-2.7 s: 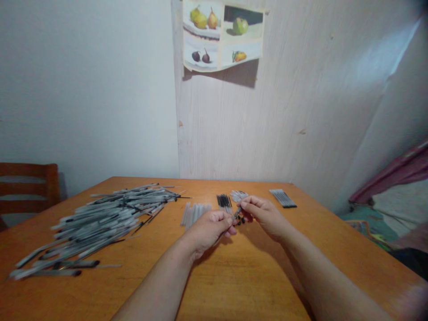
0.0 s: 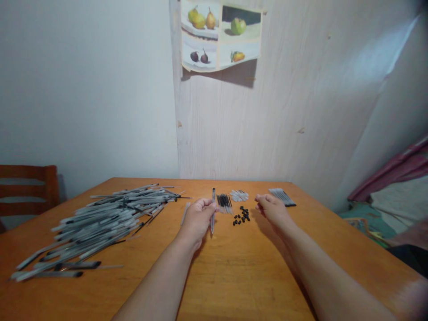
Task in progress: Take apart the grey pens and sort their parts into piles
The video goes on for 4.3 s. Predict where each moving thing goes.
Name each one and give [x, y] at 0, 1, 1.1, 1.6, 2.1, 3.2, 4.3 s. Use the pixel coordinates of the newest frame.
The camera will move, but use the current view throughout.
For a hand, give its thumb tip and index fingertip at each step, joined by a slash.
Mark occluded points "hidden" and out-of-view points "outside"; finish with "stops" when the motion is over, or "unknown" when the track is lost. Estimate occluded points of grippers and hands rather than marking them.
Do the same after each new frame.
grey pen with black end: [213, 211] [206, 206] [206, 206] [207, 207] [206, 206] [208, 206] [214, 205]
clear pen cap: hidden hidden hidden [244, 199] [244, 201] [223, 223] [229, 220]
left hand: [218, 203]/[217, 205] [210, 199]/[209, 203] [210, 199]/[209, 203] [211, 198]/[210, 203] [208, 197]/[207, 199] [206, 196]/[204, 199] [216, 199]/[213, 202]
right hand: [256, 195]/[258, 205] [248, 204]/[248, 204] [248, 204]/[247, 204] [247, 205]/[248, 205] [243, 201]/[246, 205] [223, 224]/[227, 229] [228, 220]/[232, 224]

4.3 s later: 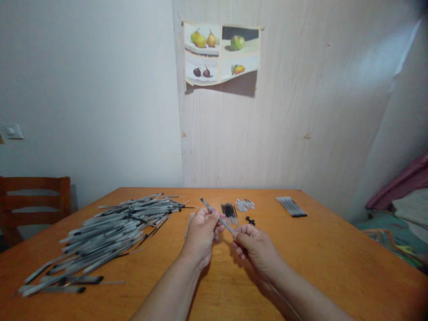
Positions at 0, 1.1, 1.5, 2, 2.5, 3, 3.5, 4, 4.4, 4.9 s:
grey pen with black end: [218, 217] [220, 216] [219, 216] [221, 217] [223, 220] [231, 219] [238, 226] [241, 209] [278, 201] [284, 205]
clear pen cap: [234, 234] [237, 233] [236, 231] [236, 233] [233, 240] [231, 225] [229, 213] [227, 201] [270, 190] [278, 198]
left hand: [220, 210]/[218, 213] [223, 210]/[220, 213] [221, 211]/[219, 213] [221, 211]/[219, 212] [226, 215]/[225, 212] [238, 224]/[242, 218] [230, 229]/[240, 225] [227, 224]/[229, 209] [228, 225]/[228, 211] [231, 227]/[231, 218]
right hand: [234, 233]/[237, 237] [237, 232]/[240, 238] [236, 232]/[240, 236] [240, 225]/[242, 234] [243, 222]/[247, 231] [255, 213]/[254, 224] [249, 227]/[256, 236] [257, 219]/[261, 226] [284, 207]/[285, 214] [293, 211]/[292, 216]

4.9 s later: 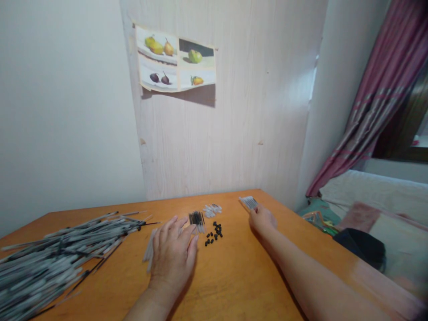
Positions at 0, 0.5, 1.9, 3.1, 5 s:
left hand: [195, 239]/[195, 229] [193, 240]/[194, 229] [195, 242]/[197, 231] [193, 241]/[194, 232] [154, 232]/[160, 227]
right hand: [254, 210]/[253, 215] [253, 211]/[254, 214] [247, 214]/[245, 212] [264, 206]/[260, 205] [235, 213]/[231, 212]

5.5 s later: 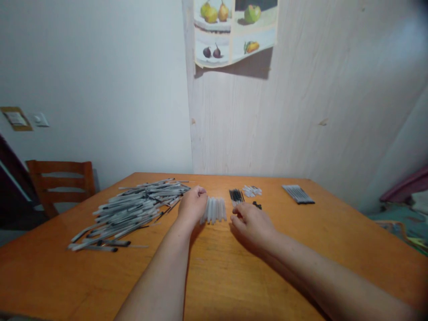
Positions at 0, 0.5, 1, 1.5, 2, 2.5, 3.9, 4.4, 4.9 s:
translucent grey pen barrel: [224, 209] [223, 209] [228, 209] [231, 209] [231, 203] [233, 200] [215, 192] stops
right hand: [236, 217]/[236, 216] [226, 216]/[229, 212] [232, 217]/[232, 213] [233, 215]/[237, 214] [238, 210]/[241, 213] [239, 203]/[243, 209] [242, 201]/[244, 201] stops

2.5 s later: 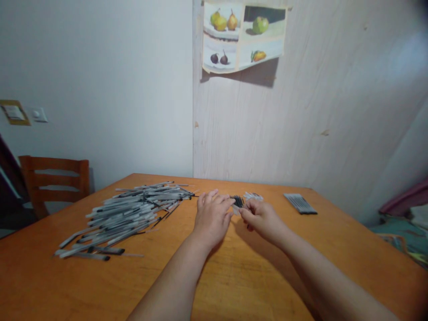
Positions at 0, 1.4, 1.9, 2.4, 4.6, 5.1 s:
translucent grey pen barrel: [235, 208] [217, 198] stops
left hand: [231, 214]/[236, 203] [218, 198]/[221, 196] stops
right hand: [241, 211]/[246, 218] [243, 208]/[245, 208] [241, 210]/[243, 210] stops

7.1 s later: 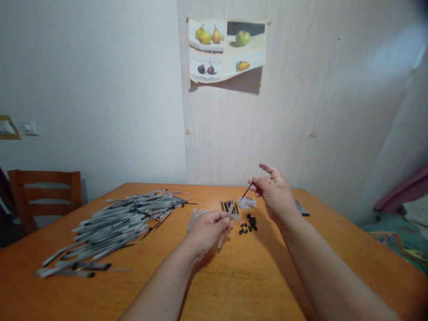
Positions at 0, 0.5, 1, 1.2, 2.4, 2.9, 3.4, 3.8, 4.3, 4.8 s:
black ink refill: [245, 192] [244, 194] [240, 196] [238, 198] [224, 219] [222, 223] [221, 223] [221, 223] [221, 224] [224, 228]
small black pen end plug: hidden hidden hidden hidden hidden hidden hidden [242, 230] [238, 229] [237, 203]
right hand: [254, 176]/[260, 166] [252, 178]/[257, 168] [246, 181]/[251, 171] [243, 183]/[246, 175] [229, 197]/[231, 201] [238, 194]/[240, 199] [247, 229]/[245, 230] [247, 234]/[242, 234] [243, 233]/[241, 234] [240, 208]/[241, 205]

